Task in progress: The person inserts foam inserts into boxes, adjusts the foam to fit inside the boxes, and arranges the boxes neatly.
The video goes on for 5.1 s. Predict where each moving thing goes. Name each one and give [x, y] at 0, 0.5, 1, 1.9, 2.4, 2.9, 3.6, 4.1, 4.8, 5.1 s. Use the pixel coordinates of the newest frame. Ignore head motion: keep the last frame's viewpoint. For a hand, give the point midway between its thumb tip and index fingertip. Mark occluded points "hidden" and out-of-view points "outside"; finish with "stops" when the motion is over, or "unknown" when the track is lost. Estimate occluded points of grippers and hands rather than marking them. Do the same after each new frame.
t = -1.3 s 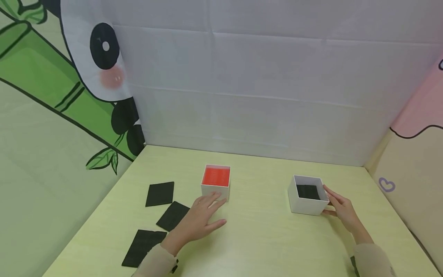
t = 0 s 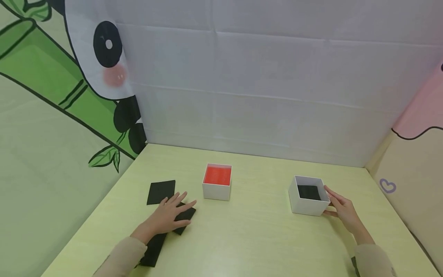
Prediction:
black square foam insert: [181, 219] [181, 219] [178, 218] [181, 217] [182, 219] [188, 216] [205, 217] [222, 215] [243, 210] [245, 208]
left hand: [187, 211] [179, 213] [179, 213] [174, 205] [177, 209] [182, 207] [196, 207] [212, 208] [230, 204] [232, 202]

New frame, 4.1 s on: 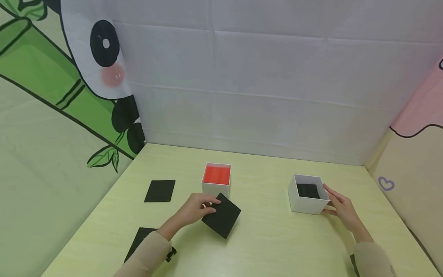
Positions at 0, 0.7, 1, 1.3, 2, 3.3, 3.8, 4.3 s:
black square foam insert: [221, 215] [242, 210] [244, 208] [247, 207] [257, 202] [286, 182] [294, 181] [300, 181]
left hand: [212, 207] [230, 204] [232, 202] [234, 200] [243, 195] [272, 176] [280, 176] [285, 176]

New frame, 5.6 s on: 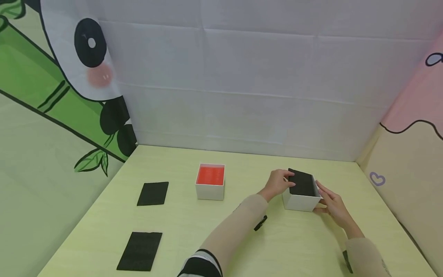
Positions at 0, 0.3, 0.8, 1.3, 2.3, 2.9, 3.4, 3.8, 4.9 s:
left hand: [288, 179] [288, 181] [288, 181] [287, 178] [298, 183] [302, 185] [299, 186] [291, 186] [293, 181]

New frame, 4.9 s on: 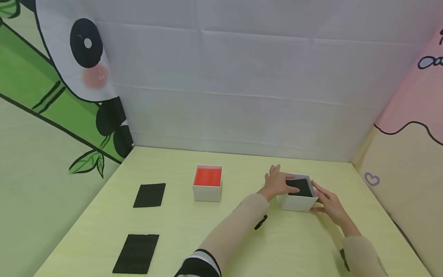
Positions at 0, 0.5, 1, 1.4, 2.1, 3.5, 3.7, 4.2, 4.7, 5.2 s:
left hand: [290, 182] [287, 181] [284, 195] [275, 200] [252, 202] [204, 212] [196, 216] [175, 220] [154, 227] [147, 244]

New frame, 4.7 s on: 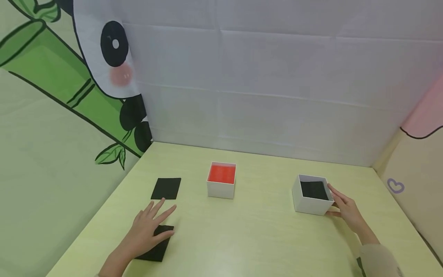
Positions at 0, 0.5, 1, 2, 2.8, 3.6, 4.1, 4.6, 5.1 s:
black square foam insert: [156, 244] [156, 244] [156, 244] [152, 245] [161, 241] [168, 233] [174, 235] [191, 236] [205, 227]
left hand: [170, 219] [162, 234] [154, 241] [149, 236] [155, 223] [162, 207] [173, 214] [187, 216] [195, 213]

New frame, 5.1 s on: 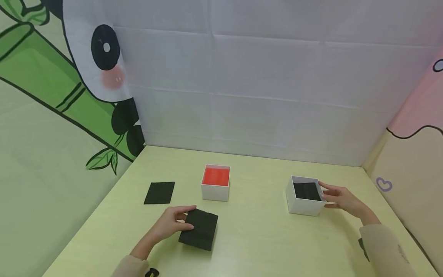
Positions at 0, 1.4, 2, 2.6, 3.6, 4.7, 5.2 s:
black square foam insert: [199, 229] [248, 211] [265, 204] [279, 195] [293, 188] [298, 184] [303, 184]
left hand: [190, 216] [236, 203] [252, 195] [266, 186] [278, 179] [283, 176] [287, 177]

